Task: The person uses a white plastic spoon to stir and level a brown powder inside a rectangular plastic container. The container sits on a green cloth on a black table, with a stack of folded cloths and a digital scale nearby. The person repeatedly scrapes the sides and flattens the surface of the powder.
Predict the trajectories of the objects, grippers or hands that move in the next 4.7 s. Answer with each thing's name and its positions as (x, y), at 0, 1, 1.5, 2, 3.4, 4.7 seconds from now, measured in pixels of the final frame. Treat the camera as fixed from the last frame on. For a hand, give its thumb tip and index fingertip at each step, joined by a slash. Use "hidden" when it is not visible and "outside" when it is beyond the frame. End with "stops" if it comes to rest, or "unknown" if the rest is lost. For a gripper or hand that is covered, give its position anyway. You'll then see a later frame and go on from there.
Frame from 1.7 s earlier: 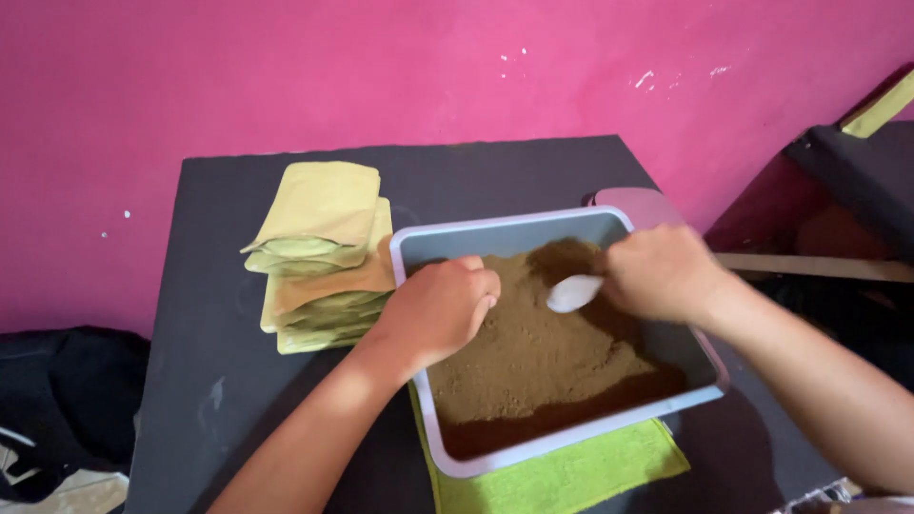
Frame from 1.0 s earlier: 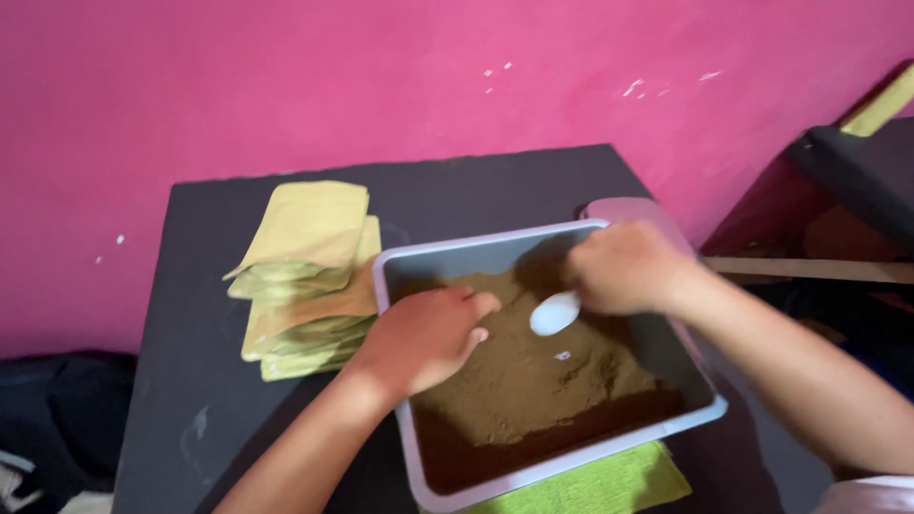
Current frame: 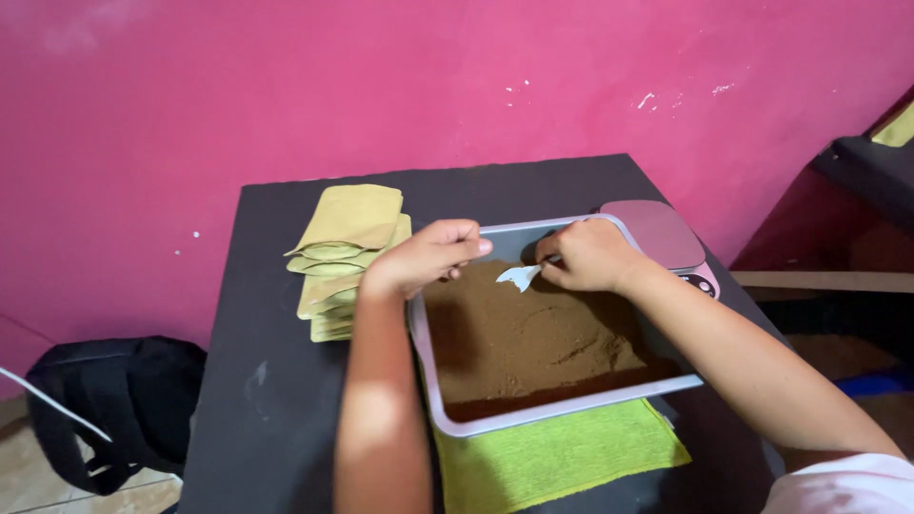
white plastic spoon: (530, 273) (538, 265) (533, 248) (526, 255) (516, 345) (560, 257)
left hand: (488, 251)/(472, 260) (497, 260)/(493, 266) (495, 257)/(494, 263) (492, 274)/(489, 271) (497, 216)/(507, 225) (514, 300)/(525, 291)
right hand: (543, 269)/(546, 263) (560, 259)/(555, 255) (558, 249)/(553, 243) (549, 255)/(543, 250) (540, 332)/(546, 333) (587, 252)/(571, 255)

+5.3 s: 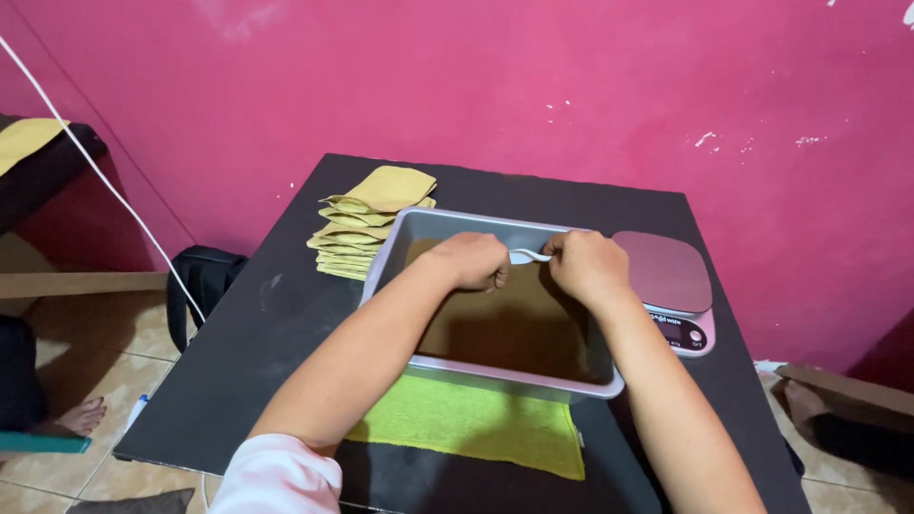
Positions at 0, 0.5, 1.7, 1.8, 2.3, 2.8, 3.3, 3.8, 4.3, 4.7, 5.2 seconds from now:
left hand: (489, 290)/(497, 288) (492, 289)/(491, 289) (464, 299)/(480, 294) (466, 302)/(481, 297) (484, 293)/(477, 294) (476, 300)/(478, 296) (481, 308)/(482, 306) (490, 309)/(487, 299) (489, 293)/(481, 291) (448, 337)/(458, 322) (460, 331)/(461, 328)

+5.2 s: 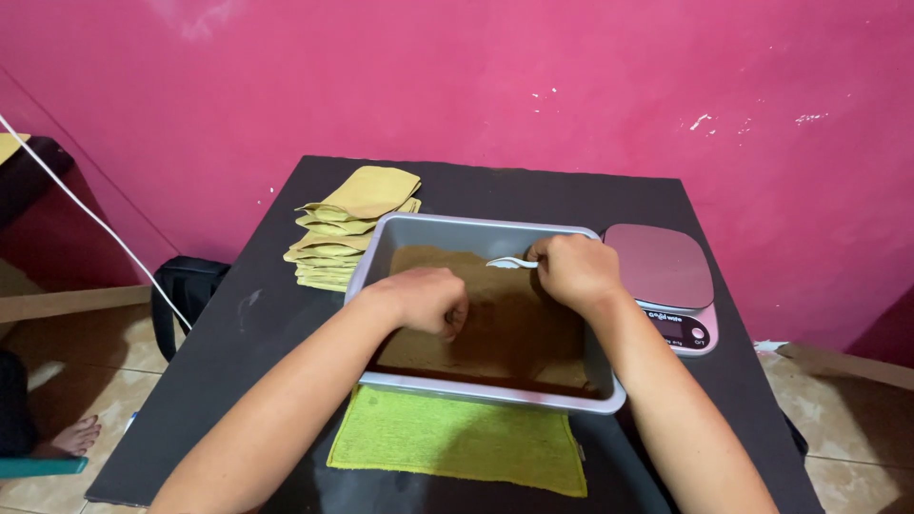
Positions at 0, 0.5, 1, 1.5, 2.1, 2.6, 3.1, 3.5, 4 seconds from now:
left hand: (452, 338)/(453, 334) (458, 289)/(449, 286) (430, 313)/(433, 299) (453, 293)/(444, 290) (460, 284)/(452, 281) (455, 280)/(443, 277) (448, 290)/(439, 290) (442, 297)/(437, 298) (445, 297)/(437, 294)

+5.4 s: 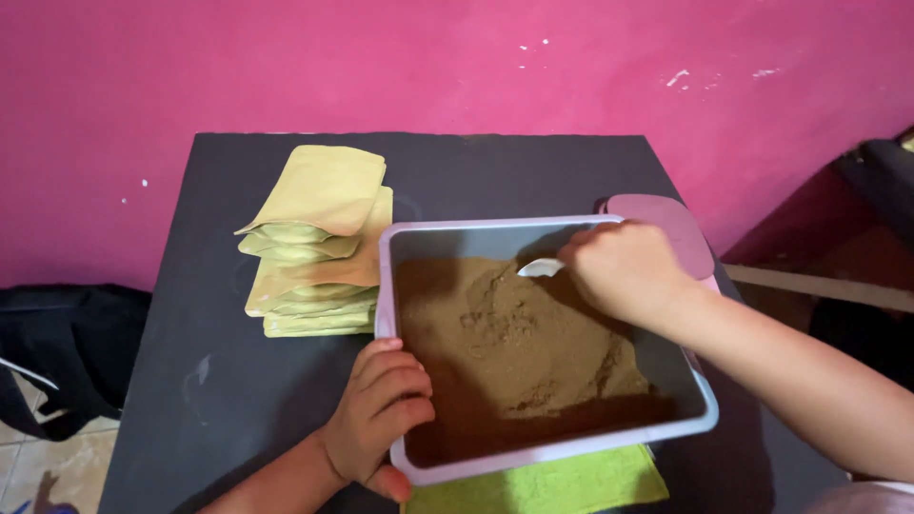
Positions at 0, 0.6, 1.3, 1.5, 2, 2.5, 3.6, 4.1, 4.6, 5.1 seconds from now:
white plastic spoon: (550, 266) (551, 296) (566, 310) (603, 267) (468, 283) (431, 293) (543, 271) (595, 277) (629, 321) (673, 384)
gray rectangular plastic container of brown powder: (536, 343) (541, 365) (536, 352) (538, 352) (542, 363) (540, 364) (526, 362) stops
left hand: (395, 497)/(426, 415) (416, 513)/(425, 403) outside/(425, 403) outside/(426, 403) outside/(421, 409) outside/(421, 411) outside/(418, 414) outside/(420, 414) stops
right hand: (545, 273)/(577, 277) (583, 289)/(584, 279) (579, 303)/(576, 305) (624, 264)/(624, 266) (488, 282)/(502, 287) (457, 290)/(470, 294) (576, 258)/(587, 267) (627, 259)/(633, 275) (661, 309)/(652, 324) (672, 374)/(665, 385)

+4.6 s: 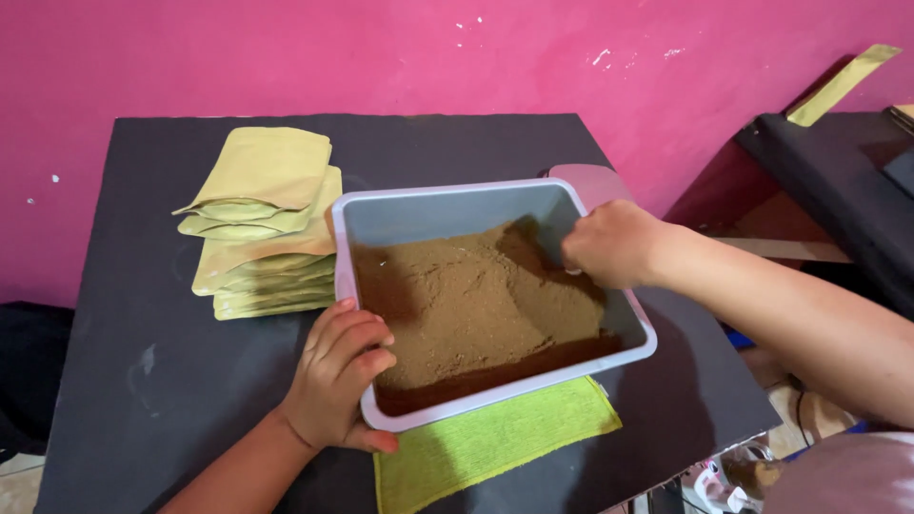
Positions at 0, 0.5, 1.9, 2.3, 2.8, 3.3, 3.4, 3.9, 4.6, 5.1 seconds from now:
white plastic spoon: (574, 270) (616, 316) (442, 361) (574, 309) (493, 334) (396, 337) (395, 299) (430, 245) (421, 229) (399, 233)
gray rectangular plastic container of brown powder: (486, 297) (485, 297) (481, 292) (493, 293) (492, 294) (495, 291) (501, 294) (506, 295) (499, 297) (479, 300)
left hand: (388, 454)/(389, 363) (390, 455)/(389, 360) (399, 453)/(384, 350) (388, 440)/(381, 345) (399, 450)/(383, 345) (399, 452)/(383, 349) (394, 447)/(383, 350) (394, 445)/(381, 350) (411, 425)/(387, 343) (398, 427)/(377, 337)
right hand: (600, 255)/(594, 270) (613, 307)/(608, 320) (459, 333)/(478, 342) (607, 311)/(617, 300) (485, 323)/(510, 318) (398, 305)/(418, 309) (406, 282)/(415, 287) (438, 225)/(439, 232) (450, 213)/(446, 217) (433, 220)/(430, 222)

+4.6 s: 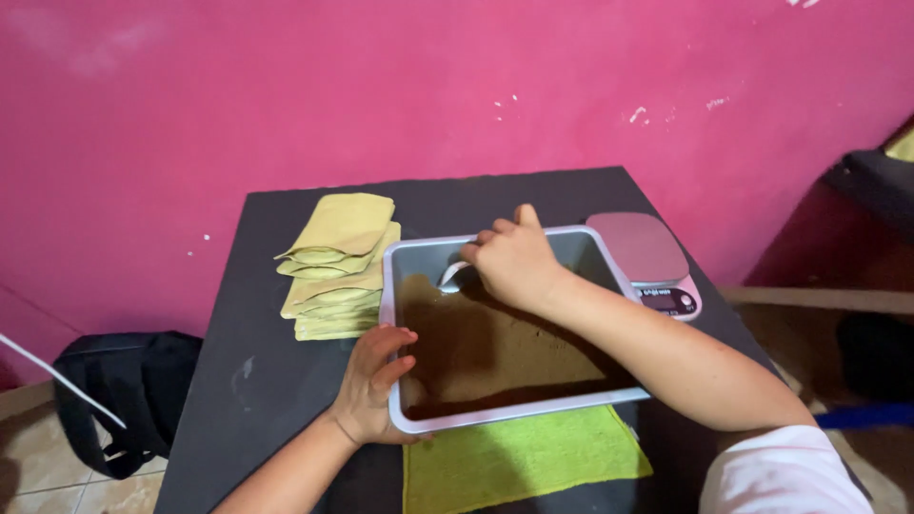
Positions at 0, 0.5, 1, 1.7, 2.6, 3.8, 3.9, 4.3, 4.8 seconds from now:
white plastic spoon: (456, 270) (439, 274) (478, 321) (445, 300) (498, 318) (557, 302) (564, 304) (543, 348) (531, 336)
left hand: (433, 433)/(412, 356) (424, 436)/(410, 355) (428, 429)/(415, 359) (434, 436)/(417, 359) (431, 430)/(417, 364) (429, 429)/(414, 366) (430, 428)/(415, 365) (410, 403)/(420, 366) (411, 406)/(420, 369)
right hand: (480, 257)/(477, 260) (467, 263)/(465, 265) (498, 294)/(484, 311) (468, 284)/(468, 290) (508, 313)/(514, 304) (569, 296)/(570, 297) (582, 299)/(573, 299) (557, 328)/(555, 333) (572, 323)/(539, 333)

